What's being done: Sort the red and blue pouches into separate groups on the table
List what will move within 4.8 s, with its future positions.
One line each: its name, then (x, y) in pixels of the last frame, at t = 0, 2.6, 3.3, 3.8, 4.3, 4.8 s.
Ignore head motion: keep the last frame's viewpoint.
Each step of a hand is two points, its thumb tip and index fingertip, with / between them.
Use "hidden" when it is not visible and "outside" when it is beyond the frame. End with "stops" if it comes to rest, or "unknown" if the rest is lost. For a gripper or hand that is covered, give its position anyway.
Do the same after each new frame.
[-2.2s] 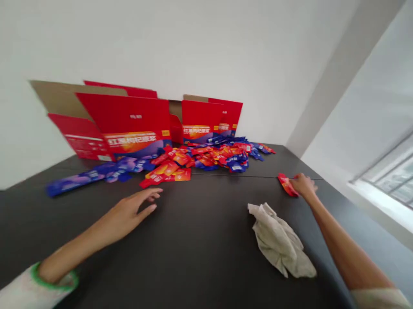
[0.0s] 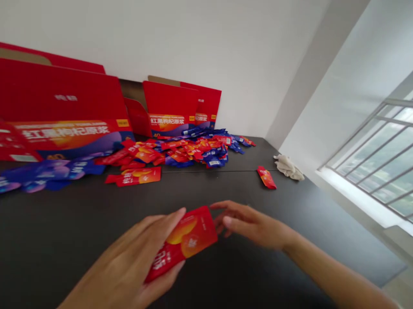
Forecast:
red pouch: (184, 240) (256, 187) stops
red pouch: hidden outside outside outside (151, 204) (257, 174)
left hand: (173, 258)/(178, 217) (49, 209)/(64, 198) (105, 193)/(114, 185) (119, 199)/(129, 190) (138, 204)/(148, 195) (155, 211)/(166, 200)

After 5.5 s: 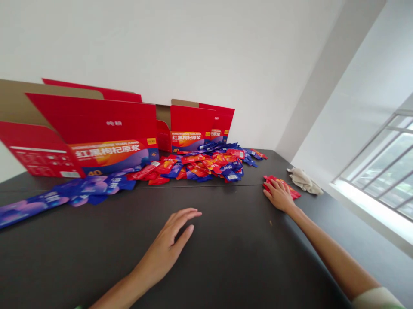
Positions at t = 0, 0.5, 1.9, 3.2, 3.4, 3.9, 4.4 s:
red pouch: hidden hidden (183, 230) (170, 222) (177, 227) (183, 254) (182, 256)
red pouch: hidden hidden hidden hidden (204, 176) (210, 230) (224, 254)
left hand: (192, 227)/(201, 216) (184, 223)/(192, 215) (196, 225)/(197, 205) (174, 206)/(177, 206) (177, 212)/(176, 213) (190, 226)/(187, 230) (191, 229)/(191, 231)
right hand: (266, 192)/(265, 184) (218, 169)/(218, 158) (181, 207)/(190, 220) (204, 169)/(203, 170) (211, 174)/(213, 177) (226, 245)/(219, 248) (234, 239)/(235, 239)

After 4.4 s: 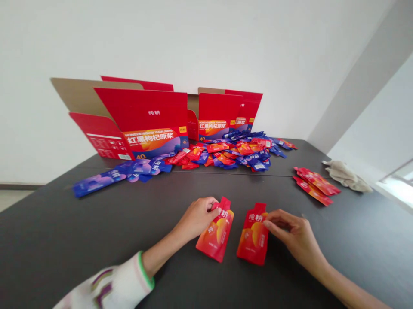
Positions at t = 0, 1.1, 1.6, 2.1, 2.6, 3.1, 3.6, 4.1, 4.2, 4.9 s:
red pouch: (216, 231) (213, 242) (213, 242) (213, 242) (213, 242) (213, 242) (213, 242) (257, 217) (277, 205) (305, 192)
red pouch: (254, 235) (244, 246) (244, 246) (244, 246) (244, 246) (244, 246) (244, 246) (271, 218) (289, 206) (308, 203)
blue pouch: hidden hidden (253, 163) (250, 159) (258, 169) (260, 187) (225, 185) (199, 187) (199, 189) (211, 196)
left hand: (222, 210)/(221, 211) (205, 173)/(207, 168) (210, 173)/(213, 170) (219, 176)/(223, 172) (241, 177)/(240, 159) (272, 208)/(262, 187) (238, 194)/(224, 188) (213, 194)/(204, 190) (213, 194)/(204, 191) (217, 206)/(207, 193)
right hand: (264, 224)/(264, 224) (261, 190)/(260, 194) (256, 158)/(258, 151) (252, 165)/(251, 164) (275, 153)/(271, 159) (279, 173)/(267, 172) (248, 258)/(240, 210) (266, 246)/(251, 220) (283, 228)/(269, 207) (278, 173)/(273, 166)

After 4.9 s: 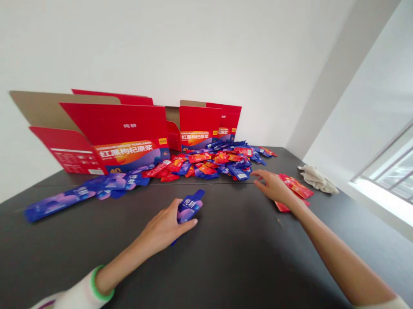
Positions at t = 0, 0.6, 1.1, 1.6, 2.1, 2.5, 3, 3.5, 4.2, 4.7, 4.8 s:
red pouch: (283, 204) (283, 204) (283, 204) (283, 204) (283, 204) (283, 204) (283, 204) (268, 200) (279, 204) stops
red pouch: (283, 210) (298, 207) (298, 207) (298, 207) (298, 207) (298, 207) (298, 207) (298, 207) (293, 197) (281, 197) (283, 197)
blue pouch: (188, 210) (166, 197) (155, 199) stops
red pouch: hidden hidden (191, 201) (198, 218) (196, 216) (196, 211) (202, 206) (197, 205) stops
red pouch: hidden hidden hidden hidden hidden (219, 160) (219, 194) stops
left hand: (194, 220)/(185, 207) (171, 202)/(162, 191) (195, 191)/(198, 203) (207, 204)/(209, 206) (207, 204)/(203, 202) (197, 204)/(200, 199) (203, 200)/(195, 188) (245, 210)/(245, 195) (279, 225)/(278, 211) (280, 220)/(284, 210) (282, 217)/(284, 207)
right hand: (256, 182)/(251, 175) (202, 176)/(203, 169) (198, 204)/(202, 208) (216, 170)/(213, 164) (211, 167)/(210, 168) (218, 166)/(220, 170) (236, 197)/(238, 193) (263, 222)/(266, 205) (297, 208)/(292, 203) (284, 208)/(280, 209) (286, 207)/(283, 211)

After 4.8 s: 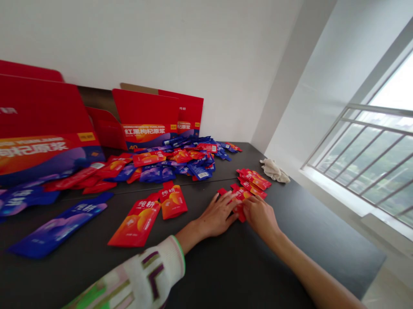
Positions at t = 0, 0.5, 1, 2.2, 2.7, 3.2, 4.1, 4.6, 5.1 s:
red pouch: (233, 203) (236, 205) (238, 210) (237, 209) (238, 202) (239, 198) (234, 194) stops
red pouch: (243, 195) (249, 200) (248, 207) (249, 210) (249, 203) (250, 198) (244, 188) (244, 194) (244, 194)
red pouch: (136, 222) (136, 222) (136, 222) (136, 222) (136, 222) (136, 222) (136, 222) (136, 222) (144, 244)
red pouch: (172, 200) (172, 200) (172, 200) (172, 200) (172, 200) (172, 200) (172, 200) (172, 200) (182, 221)
left hand: (240, 216)/(244, 205) (247, 218)/(251, 202) (252, 225)/(256, 206) (251, 225)/(256, 207) (266, 223)/(266, 202) (261, 216)/(265, 200) (206, 252)/(221, 221) (134, 265)/(141, 225) (146, 269)/(155, 238)
right hand: (245, 205)/(243, 209) (258, 195)/(254, 188) (260, 192)/(255, 187) (257, 198)/(253, 195) (260, 187)/(257, 184) unknown

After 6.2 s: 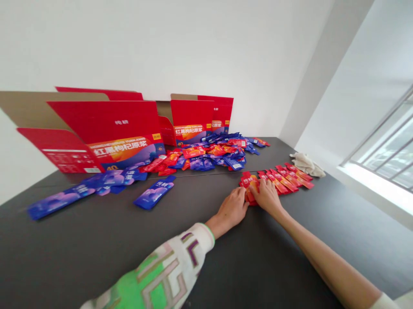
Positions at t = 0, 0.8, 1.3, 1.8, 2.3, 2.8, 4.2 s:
red pouch: hidden hidden (190, 156) (181, 195) (155, 231) (157, 218) (198, 219)
red pouch: hidden hidden hidden hidden (139, 164) (147, 169) (207, 218)
left hand: (247, 204)/(249, 196) (188, 231)/(198, 220) (171, 215)/(181, 205) (163, 192)/(184, 202) (163, 210)/(166, 205) (159, 202)/(157, 200) (198, 200)/(202, 197)
right hand: (251, 187)/(258, 183) (207, 158)/(206, 151) (195, 158)/(197, 159) (199, 185)/(190, 183) (180, 182)/(175, 179) (157, 171)/(156, 169) (210, 207)/(214, 219)

